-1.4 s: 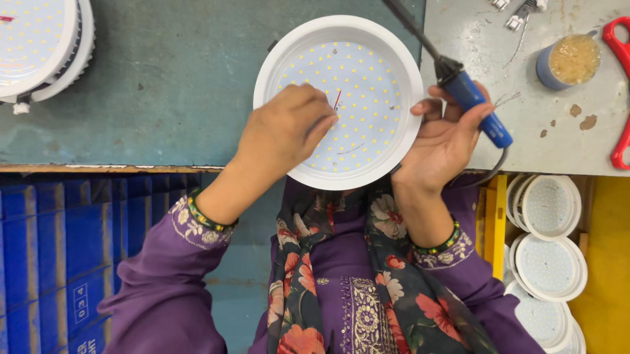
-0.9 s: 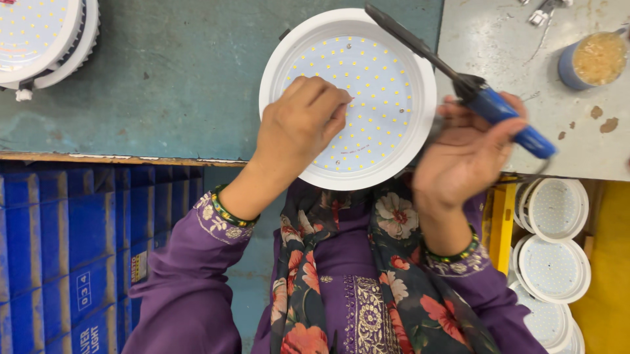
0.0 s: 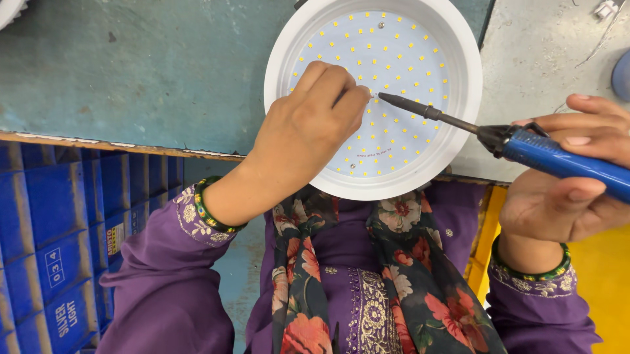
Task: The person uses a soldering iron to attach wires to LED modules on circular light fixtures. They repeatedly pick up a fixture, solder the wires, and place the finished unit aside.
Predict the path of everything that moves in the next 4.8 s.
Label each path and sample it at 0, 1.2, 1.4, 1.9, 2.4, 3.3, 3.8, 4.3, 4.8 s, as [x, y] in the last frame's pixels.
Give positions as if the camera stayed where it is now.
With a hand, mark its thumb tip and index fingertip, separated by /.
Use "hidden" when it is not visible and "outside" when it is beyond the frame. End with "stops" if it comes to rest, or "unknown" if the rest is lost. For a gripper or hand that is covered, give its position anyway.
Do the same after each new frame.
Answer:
blue-handled soldering iron: [507, 143] [482, 147] [476, 147] [471, 147] [518, 154] [491, 140] [483, 134] [497, 139] [599, 158]
round white LED fixture: [373, 93] [369, 95] [367, 96] [365, 97] [366, 97] [364, 97] [364, 96] [365, 98] [361, 102]
left hand: [355, 104]/[361, 95] [354, 106]/[352, 102] [355, 106]/[347, 105] [351, 104]/[341, 108] [350, 103]/[343, 109] [347, 100]/[341, 105] [351, 103]/[344, 104] [345, 104]/[341, 107] [348, 143]/[353, 99]
right hand: [583, 192]/[573, 146] [549, 195]/[551, 150] [534, 194]/[541, 156] [531, 193]/[537, 152] [605, 221]/[594, 157] [570, 193]/[564, 143] [555, 178]/[554, 134] [580, 191]/[572, 138] outside

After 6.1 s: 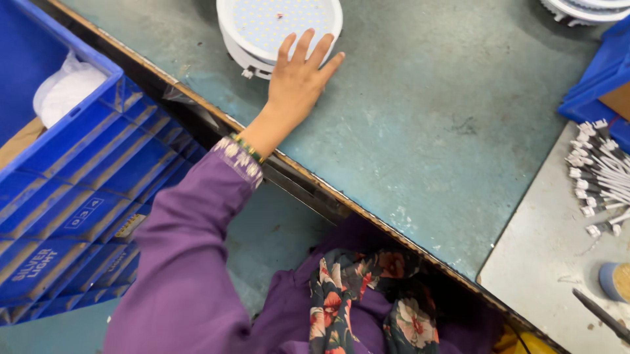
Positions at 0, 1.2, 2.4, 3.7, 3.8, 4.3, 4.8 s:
blue-handled soldering iron: [622, 332] [629, 306] [622, 329] outside outside outside outside
round white LED fixture: [280, 16] hidden outside hidden hidden hidden hidden
round white LED fixture: hidden outside [463, 71] [515, 245] [511, 242] [512, 245] [525, 259]
round white LED fixture: hidden outside [444, 112] [447, 124] stops
round white LED fixture: hidden outside [419, 157] [444, 180] stops
left hand: [318, 76]/[338, 53] [599, 14]/outside [406, 126]/[427, 101] [463, 217]/[468, 210] [460, 226]/[461, 214] [469, 230]/[466, 220] [464, 205]/[451, 203]
right hand: [474, 307]/[453, 306] outside outside outside outside outside outside

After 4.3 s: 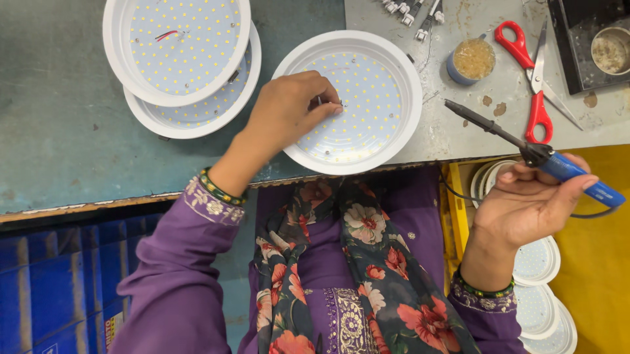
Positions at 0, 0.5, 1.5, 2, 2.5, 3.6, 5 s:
blue-handled soldering iron: [545, 159] [551, 162] [546, 159] [545, 158] [543, 158] [475, 140] [427, 145]
round white LED fixture: [346, 102] [344, 110] [344, 110] [344, 110] [344, 110] [319, 105] [303, 105]
left hand: [338, 111]/[331, 104] [309, 94]/[301, 100] [316, 114]/[300, 106] [322, 125]/[314, 120] [329, 127]/[310, 116] [330, 129]/[328, 122] [320, 137]/[317, 128]
right hand: [595, 190]/[558, 165] [597, 193]/[563, 169] [595, 189]/[559, 166] [594, 190]/[557, 166] [595, 189]/[556, 169] [533, 159]/[518, 135] [475, 159]/[475, 137]

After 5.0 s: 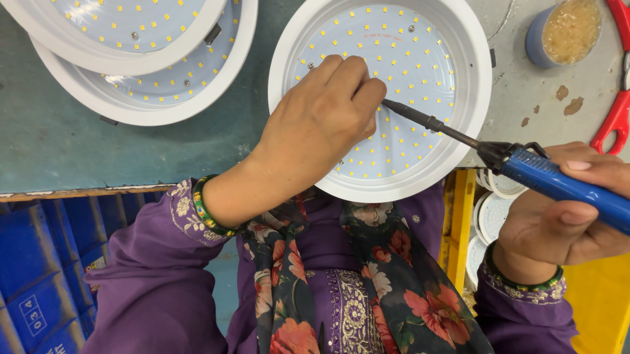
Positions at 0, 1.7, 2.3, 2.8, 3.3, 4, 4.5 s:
blue-handled soldering iron: [508, 160] outside outside outside [617, 164] [629, 157] [619, 163]
round white LED fixture: [380, 93] [389, 79] [327, 23] [336, 46] [329, 50] [332, 37] [342, 62]
left hand: [361, 109]/[363, 99] outside [243, 50]/outside [334, 67]/[333, 51] [321, 57]/[332, 41] [331, 72]/[336, 51] [336, 75]/[339, 65]
right hand: [583, 212]/[580, 170] outside outside outside outside/[621, 181] outside outside

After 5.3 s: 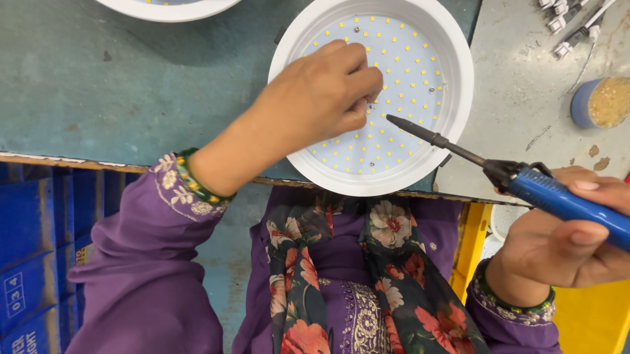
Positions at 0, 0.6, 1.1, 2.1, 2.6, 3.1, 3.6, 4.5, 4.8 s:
blue-handled soldering iron: [514, 179] [512, 172] [495, 163] [475, 156] stops
right hand: [594, 230]/[585, 192] [593, 222]/[582, 187] [566, 211]/[567, 171] [540, 200]/[549, 160] [536, 200]/[546, 159] [534, 203]/[546, 163] [522, 211]/[540, 170] [530, 205]/[549, 166] [527, 205]/[548, 166]

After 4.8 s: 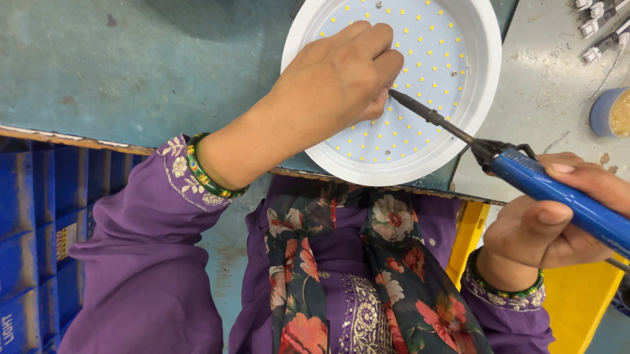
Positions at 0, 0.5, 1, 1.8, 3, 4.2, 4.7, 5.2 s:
blue-handled soldering iron: [496, 159] [518, 167] [507, 164] [511, 173] [489, 177] outside [614, 219] [606, 213]
round white LED fixture: [391, 77] [390, 78] [392, 80] [391, 79] [392, 78] [365, 70] outside outside
left hand: [380, 90]/[377, 75] [378, 92]/[376, 77] [381, 92]/[377, 82] [381, 91]/[376, 81] [380, 89]/[380, 75] [290, 144]/[322, 141] unknown
right hand: [553, 214]/[574, 176] [579, 218]/[595, 179] [566, 216]/[585, 185] [574, 225]/[590, 196] [531, 230]/[557, 202] outside/[619, 221] outside/[617, 213] outside/[599, 230]

